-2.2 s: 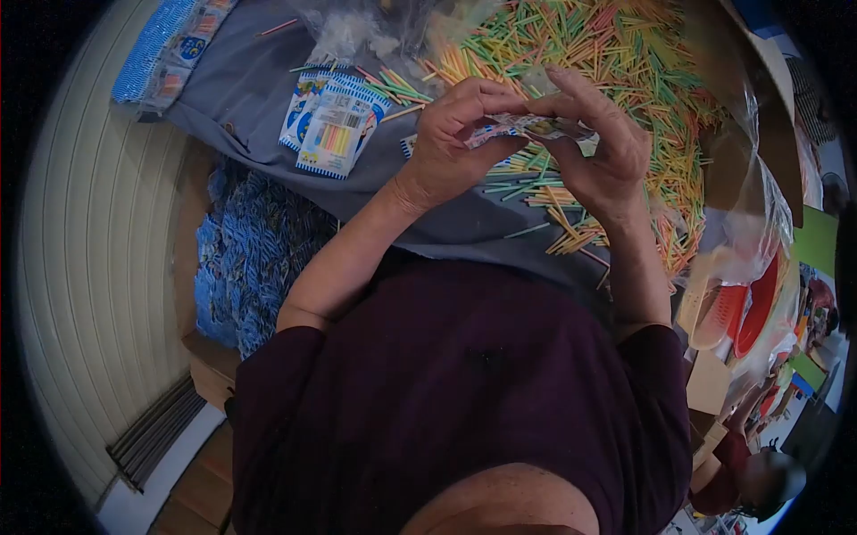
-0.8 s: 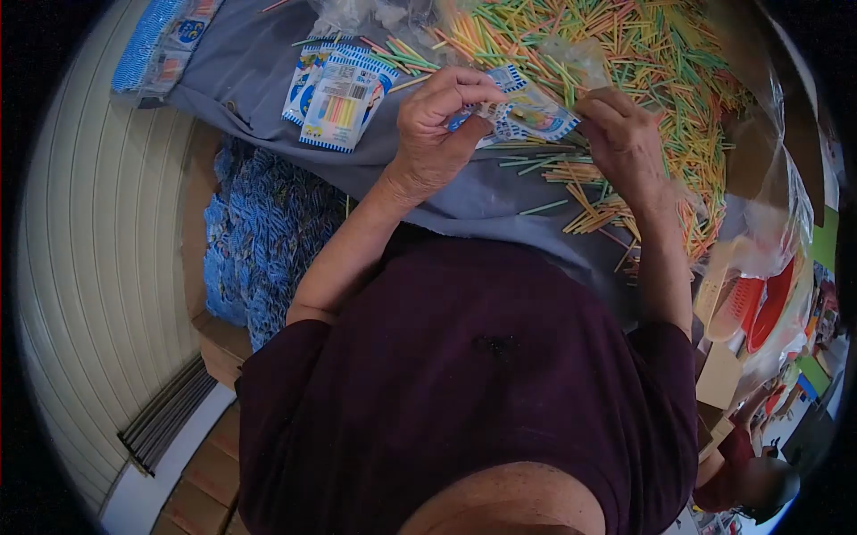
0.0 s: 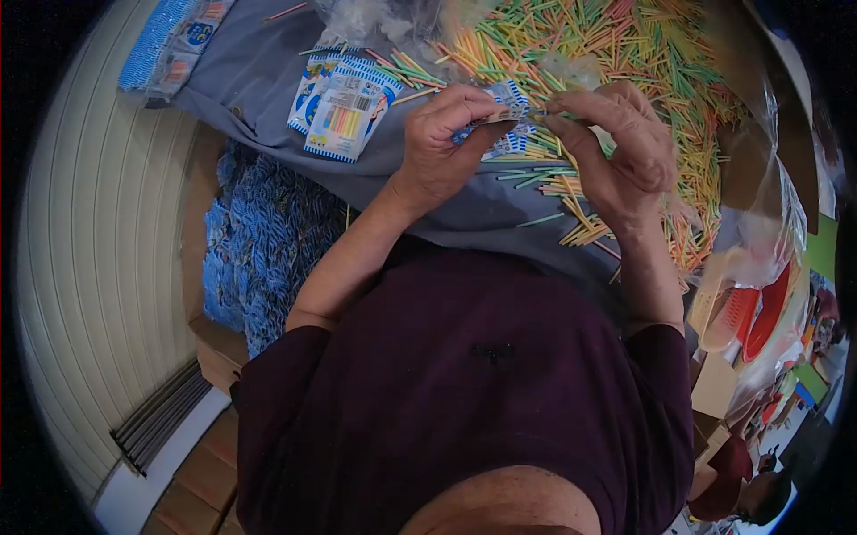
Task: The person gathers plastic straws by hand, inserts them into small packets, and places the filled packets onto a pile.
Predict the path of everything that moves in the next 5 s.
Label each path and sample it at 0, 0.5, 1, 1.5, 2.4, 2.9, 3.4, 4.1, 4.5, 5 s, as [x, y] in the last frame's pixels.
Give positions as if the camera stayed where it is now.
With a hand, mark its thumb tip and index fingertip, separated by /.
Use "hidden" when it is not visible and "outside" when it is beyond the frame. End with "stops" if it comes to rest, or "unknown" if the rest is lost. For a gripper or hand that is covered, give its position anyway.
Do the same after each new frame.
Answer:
blue and white straw packet: [506, 118] [508, 117] [465, 123] [348, 106] [337, 102] stops
blue and white straw packet: hidden hidden hidden [464, 135] [487, 104] [490, 106] [487, 111] [480, 121] [546, 97] [616, 77]
bunch of colored straws: hidden hidden hidden hidden [636, 29] [707, 75] [701, 93] [670, 79] [714, 101] [716, 91]
left hand: [502, 129]/[505, 110] [500, 130]/[497, 112] [473, 136]/[475, 112] [344, 102]/[329, 60] [470, 139]/[479, 125] [469, 140]/[479, 132] [463, 147]/[471, 135] [463, 151]/[468, 137] [536, 110]/[537, 93] [600, 90]/[600, 78]
right hand: [559, 119]/[561, 96] [544, 118]/[542, 100] [517, 125]/[509, 102] [628, 101]/[627, 92] [631, 37]/[645, 6] [673, 49]/[680, 63] [695, 65]/[673, 62] [654, 49]/[634, 52] [732, 71]/[704, 62] [732, 55]/[684, 38]

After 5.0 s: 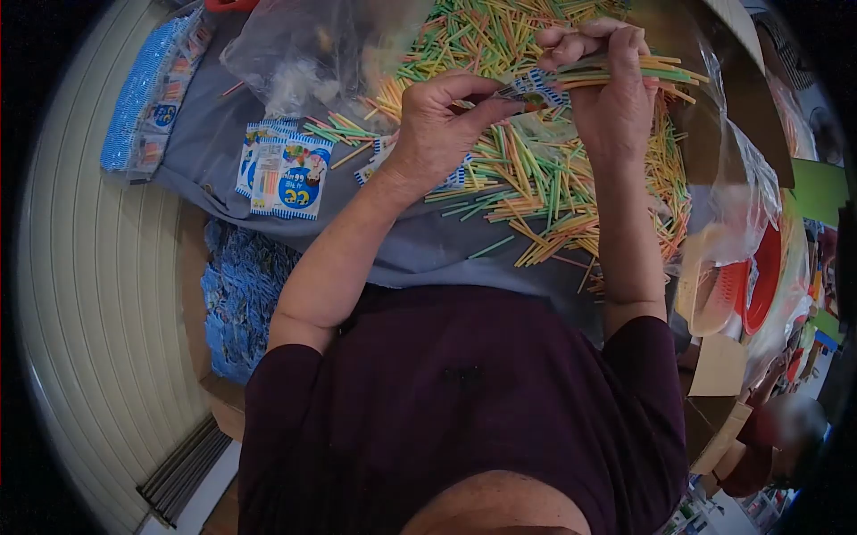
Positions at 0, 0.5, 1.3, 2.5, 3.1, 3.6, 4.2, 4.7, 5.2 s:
blue and white straw packet: [528, 91] [536, 77] [427, 148] [298, 180] [305, 180] stops
blue and white straw packet: [418, 166] [418, 166] [418, 166] [418, 166] [422, 161] [404, 164] [405, 169] [399, 182] [409, 179]
bunch of colored straws: [627, 74] [585, 43] hidden hidden hidden hidden hidden hidden hidden
bunch of colored straws: hidden hidden hidden hidden hidden [627, 9] [625, 52] [582, 53] [604, 60]
left hand: [512, 110]/[510, 98] [526, 93]/[523, 78] [425, 164]/[417, 151] [303, 178]/[278, 148] [418, 212]/[420, 185] [405, 199]/[410, 190] [395, 199]/[399, 185] [389, 205]/[393, 191] [392, 196]/[391, 192]
right hand: [634, 26]/[580, 27] [553, 25]/[502, 19] [442, 134]/[430, 111] [417, 67]/[408, 50] [607, 38]/[607, 32] [608, 27]/[624, 22] [597, 47]/[590, 49] [577, 61]/[582, 55] [571, 47]/[570, 56]

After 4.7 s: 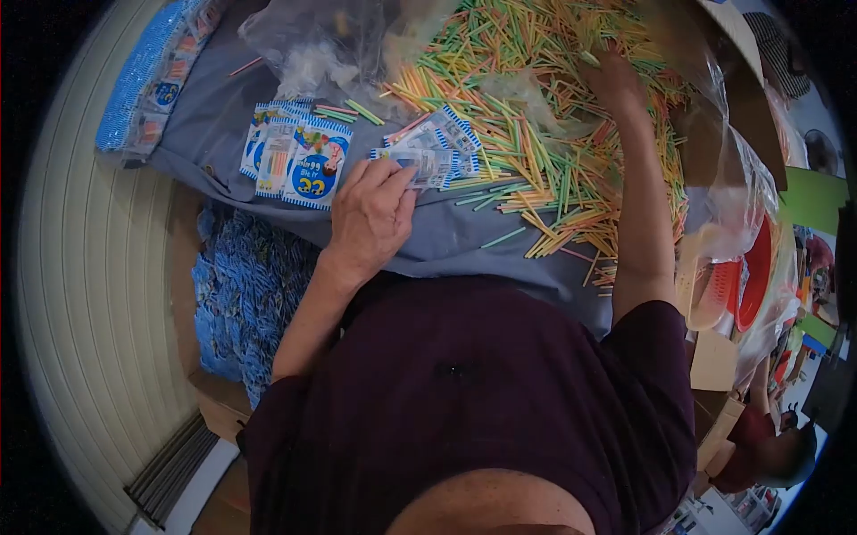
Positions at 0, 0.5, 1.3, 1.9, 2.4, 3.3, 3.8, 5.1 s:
blue and white straw packet: [422, 166] [430, 165] [513, 88] [428, 145] [315, 162] stops
blue and white straw packet: hidden hidden hidden hidden [410, 167] [432, 148] [423, 155] [496, 104]
bunch of colored straws: [592, 58] [621, 65] [573, 71] hidden hidden hidden hidden hidden
bunch of colored straws: hidden hidden hidden hidden hidden [602, 7] [651, 45] [568, 85]
left hand: [406, 191]/[411, 176] [409, 182]/[408, 178] [500, 115]/[502, 97] [435, 175]/[433, 146] [309, 167]/[305, 135] [424, 180]/[429, 167] [419, 183]/[429, 166] [480, 130]/[481, 119]
right hand: [587, 64]/[591, 59] [591, 51]/[589, 59] [537, 57]/[469, 40] [441, 139]/[409, 100] [595, 81]/[601, 66] [590, 21]/[599, 10] [621, 23]/[609, 21] [524, 57]/[467, 86]

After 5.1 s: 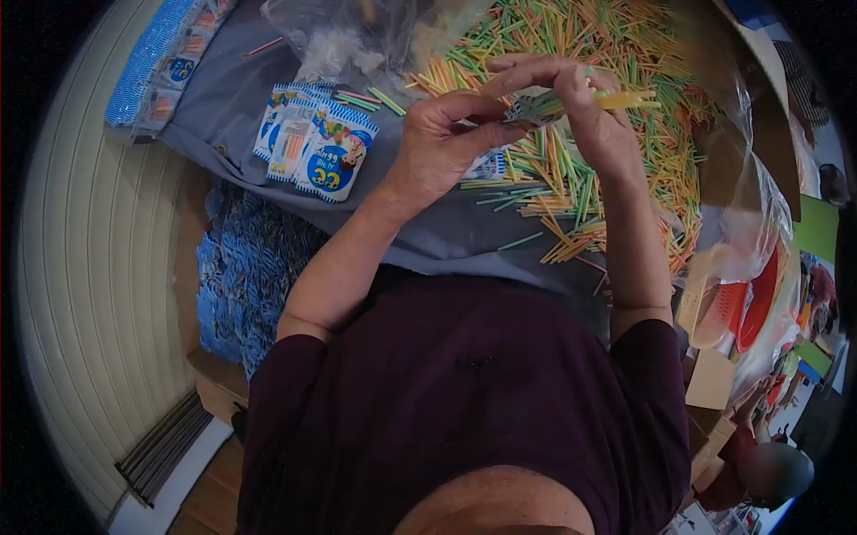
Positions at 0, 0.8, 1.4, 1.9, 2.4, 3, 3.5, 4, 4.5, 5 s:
blue and white straw packet: [530, 108] [611, 44] [573, 48] [505, 83] [491, 146] [491, 155] [473, 157] [459, 160] [456, 163] [455, 167]
bunch of colored straws: [609, 100] [646, 27] hidden hidden hidden hidden hidden hidden hidden hidden
single orange straw: hidden hidden hidden hidden hidden [549, 147] [520, 148] hidden hidden hidden
left hand: [511, 133]/[512, 122] [618, 51]/[618, 41] [574, 53]/[577, 52] [492, 72]/[511, 70] [476, 154]/[487, 135] [476, 162]/[488, 140] [478, 162]/[472, 145] [456, 169]/[459, 152] [455, 173]/[458, 155] [451, 185]/[452, 158]
right hand: [571, 67]/[503, 87] [646, 12]/outside [602, 51]/[588, 30] [597, 80]/[582, 60] [601, 56]/[597, 46] [550, 158]/[549, 144] [523, 152]/[519, 132] [516, 159]/[495, 143] [503, 168]/[472, 150] [491, 172]/[476, 155]

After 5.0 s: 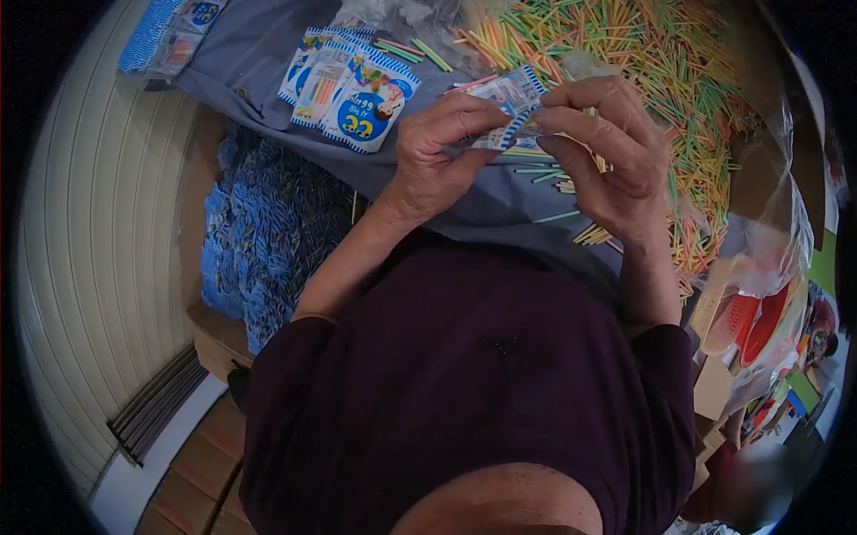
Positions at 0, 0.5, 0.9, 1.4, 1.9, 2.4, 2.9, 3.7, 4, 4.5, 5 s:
blue and white straw packet: [509, 128] [512, 148] [503, 150] [501, 148] [498, 149] [498, 143] [499, 127] [489, 114] [485, 137] [429, 117] [395, 101]
few orange and yellow straws: hidden hidden hidden hidden [701, 148] [701, 133] [606, 134] hidden hidden hidden hidden
left hand: [497, 147]/[506, 119] [474, 151]/[506, 136] [471, 159]/[490, 141] [490, 161]/[494, 140] [498, 161]/[499, 145] [499, 160]/[492, 139] [484, 145]/[473, 128] [497, 145]/[497, 112] [499, 146]/[503, 117] [437, 127]/[437, 106] [396, 97]/[401, 70]
right hand: [551, 139]/[543, 116] [538, 162]/[528, 126] [545, 154]/[538, 139] [664, 148]/[660, 127] [686, 141]/[684, 127] [696, 134]/[696, 124] [582, 143]/[598, 125] [520, 131]/[494, 86] [484, 174]/[453, 104] [487, 141]/[472, 90] [709, 109]/[712, 97]

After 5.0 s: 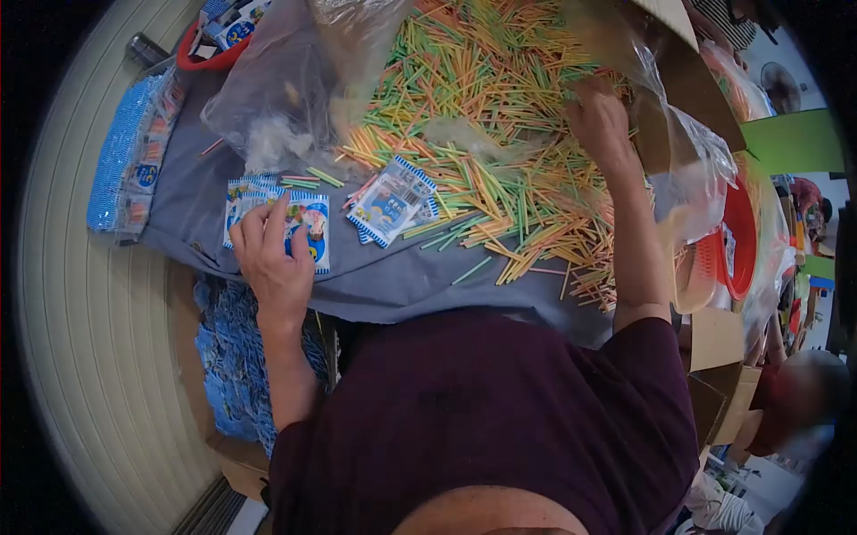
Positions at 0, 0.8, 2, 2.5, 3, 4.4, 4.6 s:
blue and white straw packet: [391, 201] [393, 189] [394, 188] [390, 193] [394, 191] [438, 159] [433, 165]
bunch of colored straws: hidden hidden [597, 81] [601, 99] [566, 123] hidden hidden
left hand: [302, 228]/[296, 206] [415, 227]/[404, 202] [390, 217]/[393, 207] [385, 216]/[384, 220] [385, 215]/[380, 211] [424, 180]/[426, 163] [413, 186]/[415, 168]
right hand: [572, 98]/[571, 86] [576, 75]/[581, 62] [557, 97]/[558, 84] [576, 84]/[563, 78] [598, 90]/[531, 92] [414, 196]/[408, 56] [413, 192]/[386, 136]

